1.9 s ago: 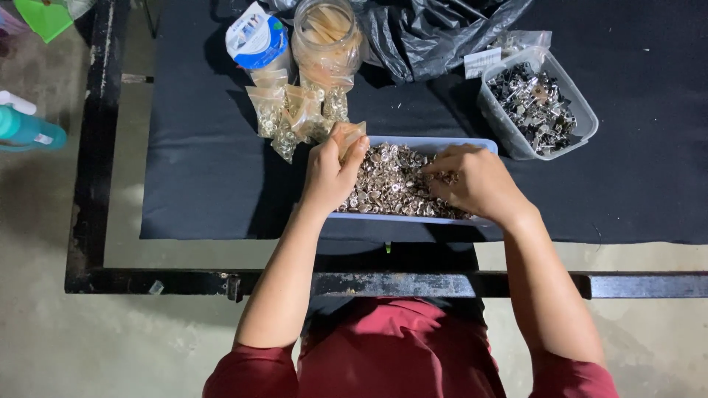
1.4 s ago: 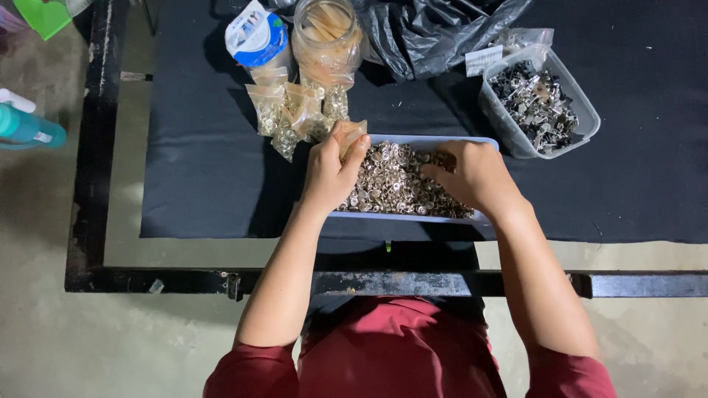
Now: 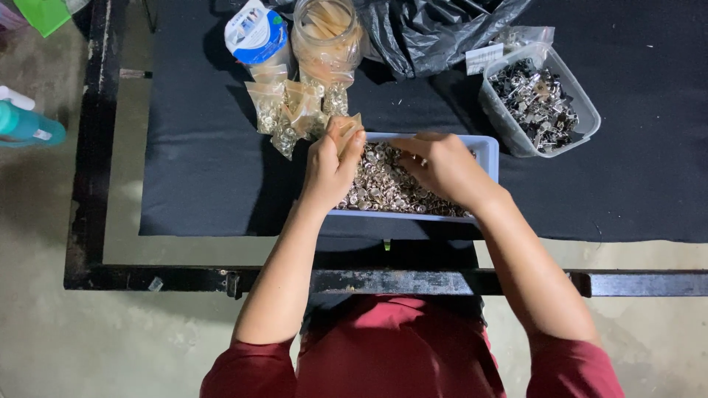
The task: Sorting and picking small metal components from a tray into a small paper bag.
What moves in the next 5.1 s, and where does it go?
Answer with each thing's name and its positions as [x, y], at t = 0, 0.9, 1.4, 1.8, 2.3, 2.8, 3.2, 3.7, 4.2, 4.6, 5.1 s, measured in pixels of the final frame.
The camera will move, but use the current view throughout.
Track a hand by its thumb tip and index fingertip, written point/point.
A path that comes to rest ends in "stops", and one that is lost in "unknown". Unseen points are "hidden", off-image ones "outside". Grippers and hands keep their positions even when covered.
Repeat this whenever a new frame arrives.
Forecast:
small translucent brown bag: [346, 130] [384, 166] [345, 140] [348, 138] [377, 153] [414, 164] [495, 164] [507, 152] [514, 151] [522, 151] [527, 149]
left hand: [358, 133]/[359, 133] [396, 176]/[390, 162] [352, 131]/[357, 122] [358, 131]/[360, 124] [397, 155]/[391, 141] [431, 170]/[430, 153] [453, 154]/[445, 173] [447, 185]/[427, 199] [440, 195]/[448, 203] [460, 200]/[483, 190] [449, 168]/[474, 178]
right hand: [404, 161]/[391, 146] [402, 162]/[403, 157] [399, 162]/[394, 155] [381, 154]/[379, 149] [422, 143]/[424, 132] [436, 175]/[447, 137] [484, 168]/[484, 160] [498, 149]/[493, 152] [509, 152]/[506, 148] [517, 150]/[509, 149] [520, 148]/[513, 149]

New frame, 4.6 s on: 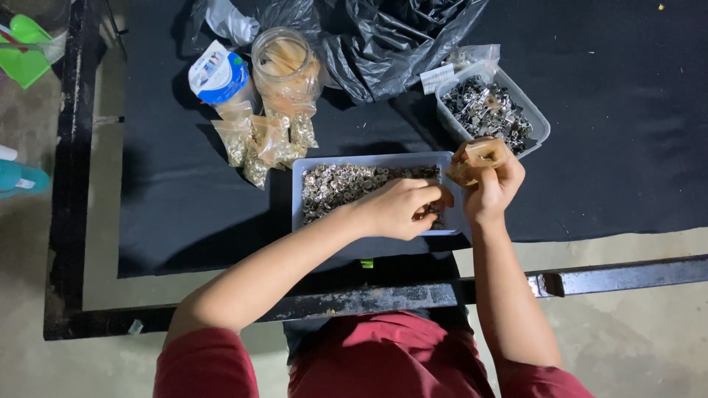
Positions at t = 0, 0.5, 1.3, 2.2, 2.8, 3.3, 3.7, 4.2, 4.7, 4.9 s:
small translucent brown bag: [475, 161] [479, 160] [423, 123] [498, 149] [483, 159] [472, 162] [459, 165] [455, 167] stops
handful of small silver metal components: hidden hidden hidden hidden hidden [403, 194] [370, 188] [364, 186] [372, 188] hidden
left hand: [427, 212]/[448, 201] [413, 183]/[435, 191] [438, 248]/[414, 217] [429, 185]/[427, 177] [436, 211]/[440, 181] [399, 201]/[412, 188] [373, 189]/[391, 180] [355, 162]/[378, 170] [373, 183]/[388, 175] [386, 174]/[400, 169]
right hand: [470, 161]/[463, 161] [472, 160]/[466, 161] [414, 117]/[406, 123] [490, 140]/[486, 138] [468, 157]/[470, 161] [455, 158]/[457, 167] [444, 165]/[449, 173] stops

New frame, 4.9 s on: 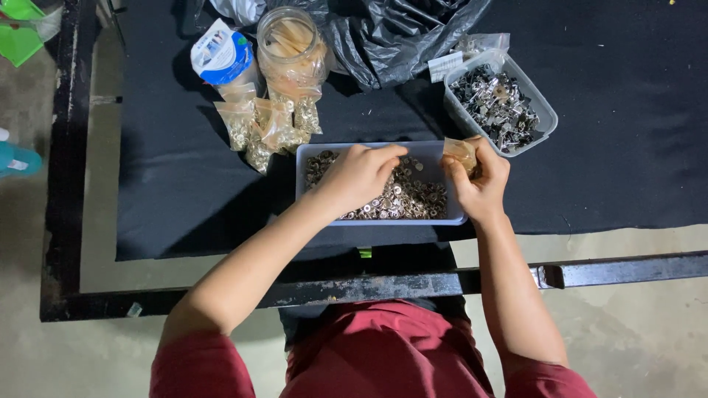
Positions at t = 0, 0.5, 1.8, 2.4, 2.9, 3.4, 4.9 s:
small translucent brown bag: [460, 155] [457, 155] [454, 154] [401, 154] [391, 164] [384, 171] [401, 172]
left hand: [392, 161]/[406, 157] [404, 176]/[412, 174] [415, 180]/[421, 178] [368, 167]/[376, 159] [368, 158]/[371, 154] [365, 156]/[369, 150] [394, 199]/[394, 152]
right hand: [450, 154]/[455, 159] [446, 154]/[453, 160] [445, 155]/[448, 156] [390, 160]/[406, 161] [390, 173]/[400, 174] [377, 188]/[387, 165] [389, 184]/[402, 158]

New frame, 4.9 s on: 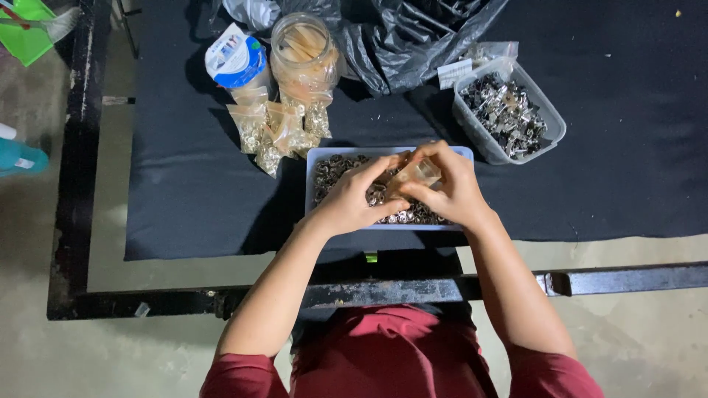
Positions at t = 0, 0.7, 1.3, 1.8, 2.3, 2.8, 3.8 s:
small translucent brown bag: [412, 178] [380, 169] [381, 169] [368, 156] [373, 160] [374, 162] [380, 166]
left hand: [405, 204]/[405, 158] [391, 183]/[381, 170] [388, 182]/[383, 171] [377, 162]/[376, 155] [376, 170]/[373, 142] [380, 171]/[377, 149] [394, 175]/[388, 150]
right hand: [400, 189]/[413, 163] [427, 220]/[448, 205] [416, 210]/[414, 198] [398, 191]/[393, 182] [392, 184]/[394, 181] [396, 186]/[395, 186] [405, 176]/[402, 171]

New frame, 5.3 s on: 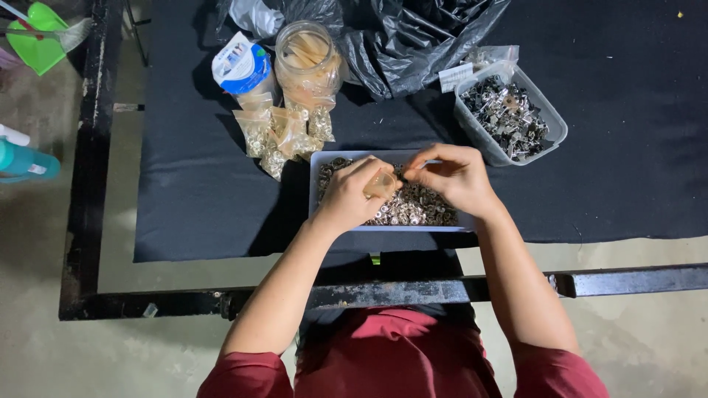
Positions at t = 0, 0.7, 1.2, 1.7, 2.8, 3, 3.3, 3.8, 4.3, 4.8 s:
small translucent brown bag: [381, 182] [364, 162] [364, 163] [364, 164] [375, 175] [373, 176] [374, 180] [374, 182] [373, 179] [384, 181]
left hand: [397, 186]/[394, 174] [384, 160]/[375, 163] [383, 160]/[376, 166] [384, 161]/[376, 166] [393, 178]/[385, 178] [390, 177]/[389, 175] [386, 184]/[391, 179] [386, 186]/[389, 180] [386, 184]/[390, 175] [395, 193]/[392, 173]
right hand: [403, 176]/[406, 168] [393, 198]/[387, 174] [396, 193]/[391, 194] [400, 202]/[398, 191] [401, 191]/[399, 182] [403, 186]/[401, 181] [399, 182]/[397, 178] [399, 188]/[396, 177] [401, 182]/[394, 179] [397, 181]/[394, 184]

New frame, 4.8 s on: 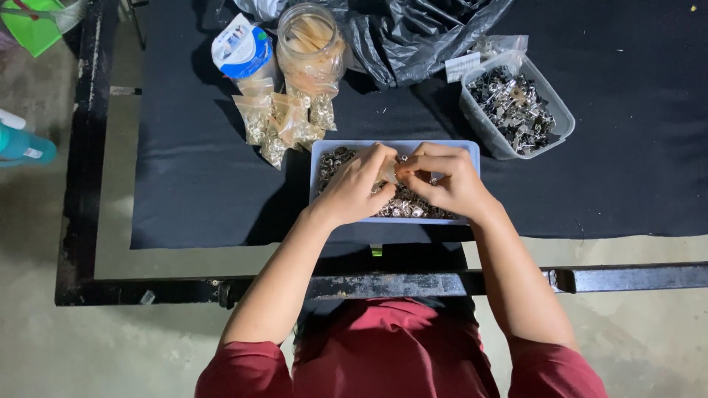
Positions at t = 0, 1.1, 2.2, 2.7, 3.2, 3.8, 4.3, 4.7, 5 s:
small translucent brown bag: [386, 171] [371, 151] [372, 155] [388, 173] [360, 144] [360, 143] [362, 147] [375, 165] [374, 165]
left hand: [397, 184]/[394, 163] [384, 151]/[381, 145] [386, 153]/[383, 149] [398, 184]/[398, 167] [371, 144]/[377, 139] [367, 144]/[374, 138] [367, 147]/[375, 142] [393, 173]/[390, 159] [389, 169]/[389, 160]
right hand: [400, 171]/[397, 174] [396, 181]/[388, 174] [399, 169]/[402, 161] [402, 170]/[407, 162] [413, 151]/[406, 150] [384, 202]/[377, 179] [396, 181]/[391, 177] [400, 170]/[391, 168] [398, 172]/[393, 164]

